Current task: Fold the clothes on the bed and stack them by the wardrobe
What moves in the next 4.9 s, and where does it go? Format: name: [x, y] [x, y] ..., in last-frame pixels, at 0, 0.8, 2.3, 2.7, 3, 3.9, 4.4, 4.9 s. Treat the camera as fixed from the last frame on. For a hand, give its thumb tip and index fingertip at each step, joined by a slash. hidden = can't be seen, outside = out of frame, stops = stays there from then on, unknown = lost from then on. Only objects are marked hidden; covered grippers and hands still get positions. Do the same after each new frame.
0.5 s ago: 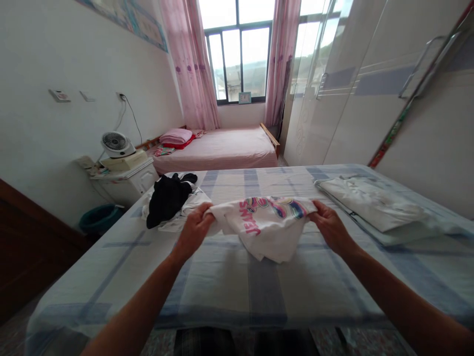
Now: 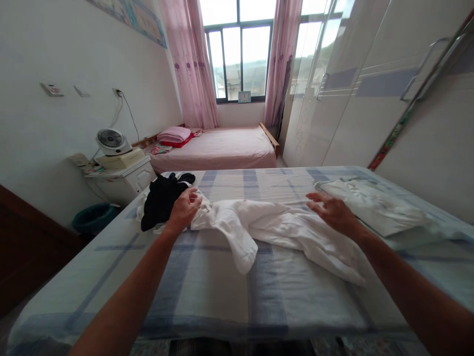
white T-shirt with pink lettering and rainbow print: [263, 227] [270, 216] [259, 225] [262, 228] [263, 230] [262, 157] [264, 205] [265, 213]
left hand: [206, 196]/[203, 193] [194, 187]/[196, 186] [190, 223]/[199, 223] [219, 196]/[208, 201] [217, 188]/[214, 192] [202, 152]/[193, 136] [202, 203]/[198, 191] [202, 228]/[205, 215]
right hand: [309, 201]/[306, 198] [347, 206]/[345, 208] [347, 245]/[342, 243] [315, 198]/[323, 203] [316, 190]/[315, 189] [347, 155]/[347, 142] [337, 202]/[335, 193] [339, 212]/[337, 202]

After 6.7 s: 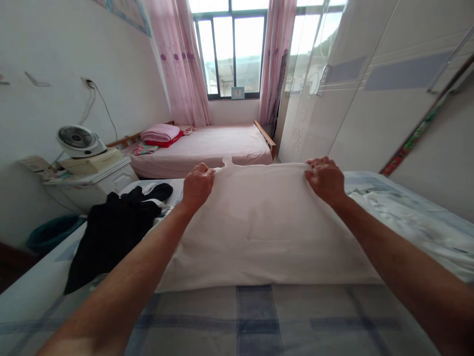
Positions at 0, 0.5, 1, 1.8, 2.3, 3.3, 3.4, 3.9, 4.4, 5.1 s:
white T-shirt with pink lettering and rainbow print: [263, 225] [260, 236] [260, 236] [260, 236] [262, 240] [268, 256] [264, 255] [256, 262] [256, 262] [260, 250]
left hand: [214, 177]/[215, 171] [210, 279]/[213, 249] [174, 275]/[185, 259] [198, 221]/[201, 217] [214, 194]/[211, 190] [193, 241]/[198, 247] [189, 253]/[191, 261] [207, 232]/[216, 227] [200, 222]/[202, 213] [217, 254]/[212, 222]
right hand: [308, 170]/[309, 163] [317, 250]/[309, 231] [345, 254]/[336, 235] [306, 221]/[298, 218] unknown

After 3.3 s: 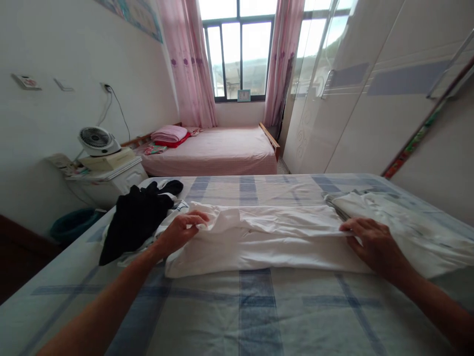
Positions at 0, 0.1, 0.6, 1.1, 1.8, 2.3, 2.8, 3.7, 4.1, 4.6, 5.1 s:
white T-shirt with pink lettering and rainbow print: [267, 239] [263, 238] [256, 239] [256, 239] [261, 237] [257, 238] [260, 236] [265, 233] [257, 236] [267, 239] [260, 240]
left hand: [203, 227]/[207, 233] [200, 236]/[202, 244] [215, 220]/[222, 218] [208, 214]/[209, 206] [223, 240]/[219, 215] [222, 242]/[218, 215] [221, 226]/[226, 219] [233, 252]/[231, 221] [232, 250]/[231, 222] [186, 250]/[183, 251] [199, 240]/[195, 247]
right hand: [350, 237]/[341, 233] [351, 241]/[342, 239] [304, 228]/[292, 217] [243, 222]/[235, 219] [255, 245]/[250, 246] [296, 221]/[295, 212] [330, 209]/[332, 204] [323, 202]/[329, 199] [302, 230]/[301, 218] [303, 230]/[302, 218] [282, 227]/[279, 213]

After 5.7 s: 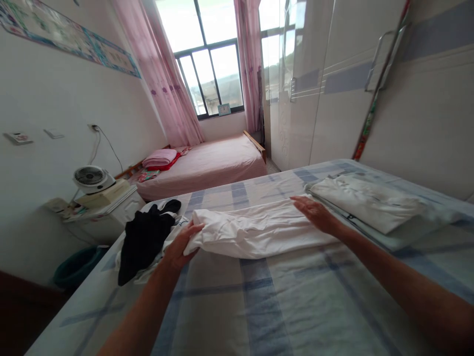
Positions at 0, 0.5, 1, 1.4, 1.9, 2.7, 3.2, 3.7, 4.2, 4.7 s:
white T-shirt with pink lettering and rainbow print: [256, 231] [303, 224] [301, 218] [297, 220] [297, 210] [273, 233] [271, 232] [271, 232] [271, 232] [264, 232]
left hand: [208, 225]/[211, 220] [311, 203]/[310, 202] [299, 254]/[299, 238] [257, 210]/[256, 209] [263, 204]/[265, 207] [248, 243]/[251, 259] [267, 242]/[257, 224] [263, 220]/[261, 208] [270, 266]/[279, 242] [257, 251]/[263, 244]
right hand: [294, 203]/[287, 199] [331, 196]/[316, 198] [325, 207]/[318, 197] [278, 250]/[272, 231] [289, 223]/[277, 221] [323, 243]/[305, 242] [271, 229]/[269, 215] [275, 219]/[272, 207] [293, 206]/[290, 203] [281, 260]/[277, 260]

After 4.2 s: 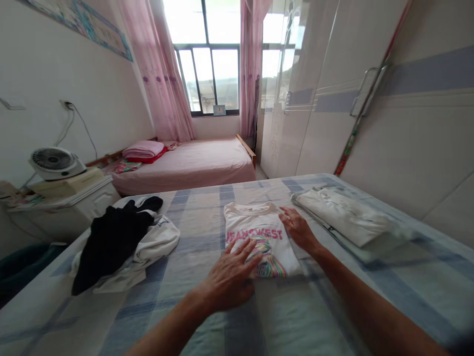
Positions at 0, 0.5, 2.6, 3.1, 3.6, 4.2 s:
white T-shirt with pink lettering and rainbow print: [259, 239] [252, 241] [283, 249] stops
black polo shirt with white collar: [113, 240] [113, 240] [113, 240] [119, 229] [240, 253] [238, 261]
left hand: [253, 276]/[264, 250] [241, 259]/[248, 252] [198, 235]/[199, 225] [101, 233]/[101, 227] [244, 278]/[246, 265] [198, 260]/[193, 254]
right hand: [280, 215]/[277, 211] [266, 270]/[261, 269] unknown

